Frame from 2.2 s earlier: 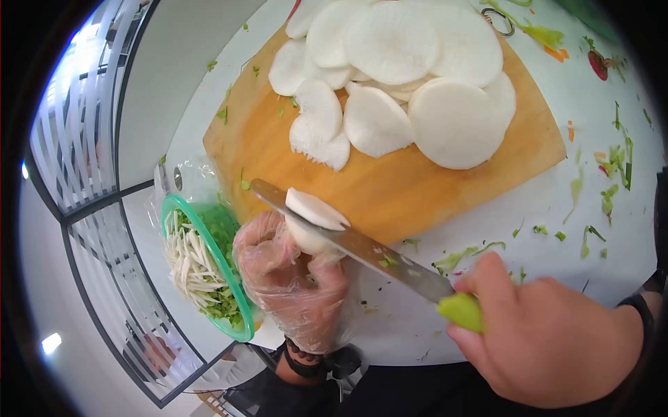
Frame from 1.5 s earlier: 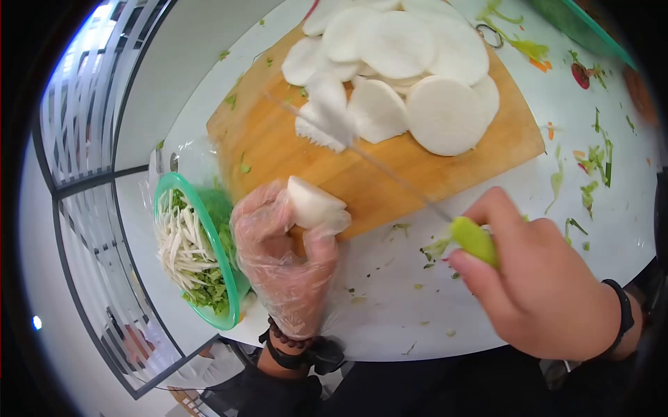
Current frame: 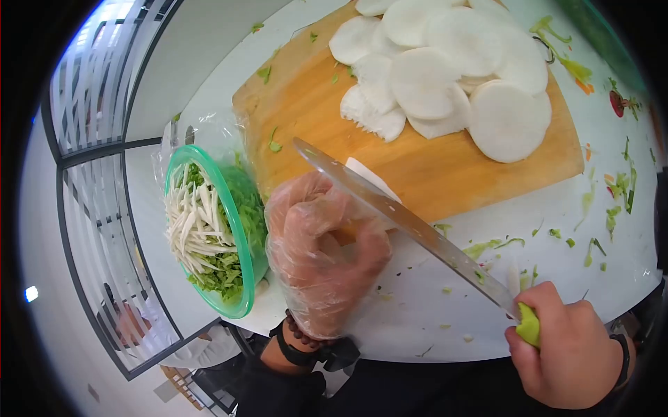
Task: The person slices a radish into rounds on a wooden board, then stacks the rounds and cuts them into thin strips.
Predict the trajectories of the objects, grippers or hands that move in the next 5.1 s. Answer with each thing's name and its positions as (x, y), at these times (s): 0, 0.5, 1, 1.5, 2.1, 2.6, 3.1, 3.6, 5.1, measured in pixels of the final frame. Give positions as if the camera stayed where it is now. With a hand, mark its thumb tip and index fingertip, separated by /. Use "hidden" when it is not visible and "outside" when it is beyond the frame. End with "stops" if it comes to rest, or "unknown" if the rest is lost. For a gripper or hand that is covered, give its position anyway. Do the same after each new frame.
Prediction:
knife with green handle: (428, 238) (410, 235) (415, 215) (426, 207) (477, 140) (459, 161) (457, 158) (455, 168) (441, 198)
white radish end chunk: (357, 203) (349, 202) (355, 196) (354, 195) (323, 211) (360, 243) (349, 210) (360, 194) (358, 196)
left hand: (359, 222)/(341, 203) (354, 224)/(335, 205) (353, 223)/(334, 201) (352, 223)/(327, 203) (363, 227)/(303, 171) (371, 254)/(355, 204) (350, 225)/(325, 195) (356, 227)/(339, 189) (378, 224)/(334, 193)
right hand: (515, 345)/(520, 307) (501, 334)/(516, 302) (487, 305)/(502, 276) (507, 317)/(514, 304) (531, 262)/(526, 272) (514, 277)/(509, 277) (511, 283)/(505, 277) (505, 288)/(506, 275) (494, 310)/(494, 302)

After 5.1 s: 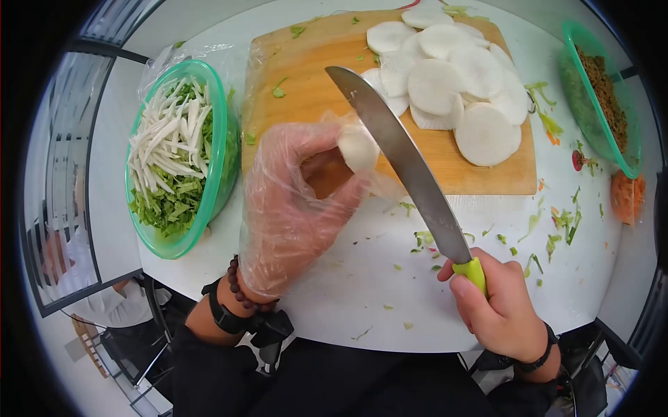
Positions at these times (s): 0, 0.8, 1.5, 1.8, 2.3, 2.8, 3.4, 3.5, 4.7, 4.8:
knife with green handle: (417, 179) (415, 185) (408, 187) (411, 201) (406, 176) (404, 183) (403, 189) (401, 194) (420, 174) (421, 178)
tiny oval radish slice: hidden hidden hidden (376, 139) (400, 135) (421, 133) stops
left hand: (364, 180)/(341, 137) (366, 177)/(341, 136) (359, 179)/(340, 142) (357, 177)/(337, 141) (365, 181)/(349, 139) (363, 185)/(339, 137) (361, 182)/(324, 159) stops
right hand: (450, 286)/(448, 281) (449, 295)/(449, 283) (452, 297)/(459, 287) (457, 297)/(464, 285) (444, 260)/(464, 267) (449, 287)/(457, 291) (450, 294)/(455, 290) (453, 303)/(459, 292) (455, 271)/(468, 269) (461, 281)/(470, 282)

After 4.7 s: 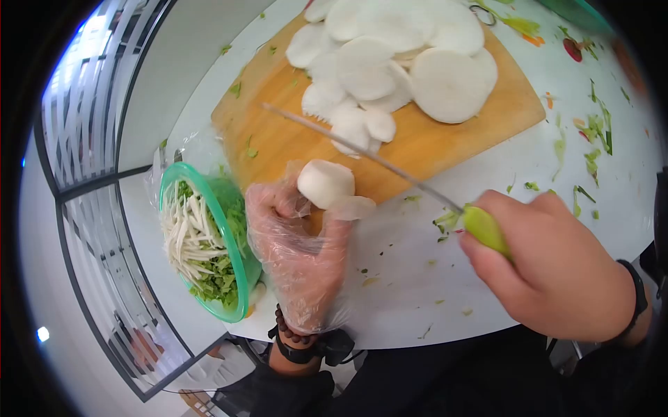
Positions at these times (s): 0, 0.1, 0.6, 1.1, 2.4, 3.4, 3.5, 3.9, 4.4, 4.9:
knife with green handle: (395, 170) (395, 174) (396, 212) (400, 217) (403, 200) (396, 208) (395, 209) (386, 230) (367, 230) (364, 228)
small round radish slice: hidden hidden hidden (336, 168) (385, 133) stops
small round radish slice: hidden hidden hidden hidden hidden hidden hidden (338, 181) (335, 188) (336, 194)
left hand: (355, 201)/(296, 206) (355, 202)/(293, 206) (350, 203)/(293, 207) (348, 201)/(296, 205) (353, 207)/(295, 201) (343, 204)/(307, 181) (338, 201)/(308, 180) (347, 206)/(314, 180) (348, 204)/(330, 187) (347, 209)/(315, 187)
right hand: (473, 257)/(490, 248) (481, 268)/(493, 264) (485, 304)/(489, 288) (488, 305)/(494, 284) (483, 293)/(493, 292) (474, 301)/(481, 291) (475, 301)/(483, 287) (482, 317)/(485, 287) (467, 312)/(472, 285) (457, 298)/(464, 272)

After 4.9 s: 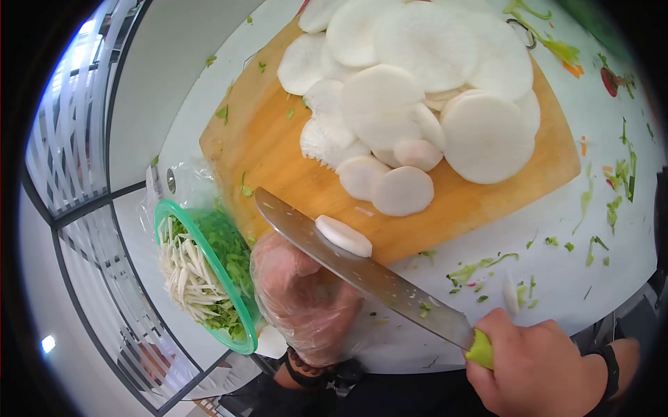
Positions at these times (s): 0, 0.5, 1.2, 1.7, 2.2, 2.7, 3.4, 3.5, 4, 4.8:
knife with green handle: (376, 281) (374, 253) (377, 249) (390, 266) (398, 265) (374, 273) (378, 274) (365, 270) (378, 285) (375, 265)
small round radish slice: (343, 236) (351, 215) (361, 169) stops
small round radish slice: hidden hidden hidden hidden hidden (354, 215) (350, 215) (343, 214) (330, 220) (329, 217)
left hand: (357, 262)/(322, 245) (360, 265)/(303, 251) (358, 259)/(308, 245) (348, 263)/(310, 251) (353, 259)/(315, 247) (348, 257)/(314, 244) (340, 259)/(307, 242) (340, 256)/(305, 241) (337, 255)/(295, 243) (340, 263)/(298, 248)
right hand: (465, 353)/(474, 331) (459, 331)/(474, 309) (450, 320)/(473, 311) (458, 364)/(471, 362) (464, 366)/(476, 356) (447, 365)/(464, 349) (445, 357)/(461, 340) (442, 356)/(459, 335) (454, 360)/(472, 330) (465, 341)/(486, 305)

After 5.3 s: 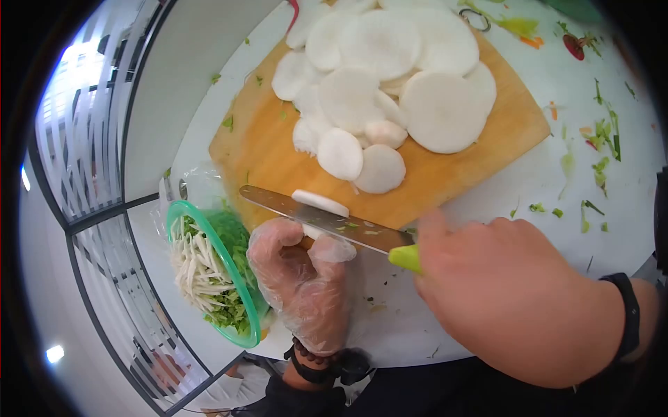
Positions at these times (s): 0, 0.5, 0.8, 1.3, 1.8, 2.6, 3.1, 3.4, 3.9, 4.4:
knife with green handle: (344, 227) (420, 64) outside (546, 21) (559, 28) hidden hidden (595, 44) (565, 51) (532, 52)
white radish end chunk: (318, 231) (301, 235) (311, 231) (297, 191) hidden hidden hidden hidden hidden hidden
small round radish slice: (320, 202) (332, 174) (332, 174) (332, 174) hidden hidden hidden hidden hidden hidden
stack of radish rounds: hidden hidden hidden hidden (352, 106) (387, 72) (334, 90) (294, 172) (289, 159) (281, 151)
thin oval radish slice: hidden hidden hidden hidden hidden hidden hidden (299, 217) (270, 210) (270, 210)
left hand: (336, 241)/(291, 229) (296, 247)/(276, 222) (318, 247)/(296, 220) (286, 206)/(261, 178) (420, 154)/(293, 97) (472, 127)/outside (346, 109)/(290, 68) (294, 202)/(240, 170) (294, 211)/(222, 165) (381, 236)/(358, 200)
right hand: (431, 281)/(456, 257) (530, 191)/(541, 201) (597, 87)/(604, 119) (597, 125)/(604, 153) (604, 139)/(600, 158) (631, 152)/(624, 172) (633, 148)/(629, 170) (622, 162)/(618, 180) (600, 160)/(598, 177) (581, 161)/(583, 175)

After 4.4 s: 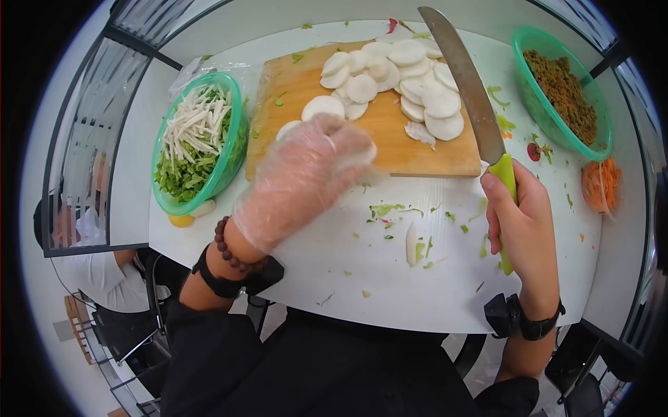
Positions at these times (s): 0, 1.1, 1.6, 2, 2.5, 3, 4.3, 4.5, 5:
knife with green handle: (482, 117) (402, 167) (403, 192) (394, 184) (385, 203) (370, 201) (397, 190) (367, 164) (385, 175)
short stack of wide radish rounds: (357, 152) (352, 145) (361, 152) (363, 154) (367, 157) (371, 163) (369, 155) (358, 152) (359, 158)
left hand: (353, 164)/(355, 137) (334, 207)/(355, 172) (337, 202)/(357, 173) (335, 198)/(355, 171) (338, 193)/(353, 171) (337, 199)/(354, 180) (330, 190)/(348, 166) (321, 203)/(344, 170) (321, 202)/(344, 172)
right hand: (486, 176)/(487, 192) (464, 215)/(475, 198) (461, 227)/(468, 205) (449, 213)/(456, 186) (456, 223)/(454, 200) (451, 217)/(447, 196) (446, 217)/(445, 200) (430, 190)/(433, 181) (436, 205)/(442, 205)

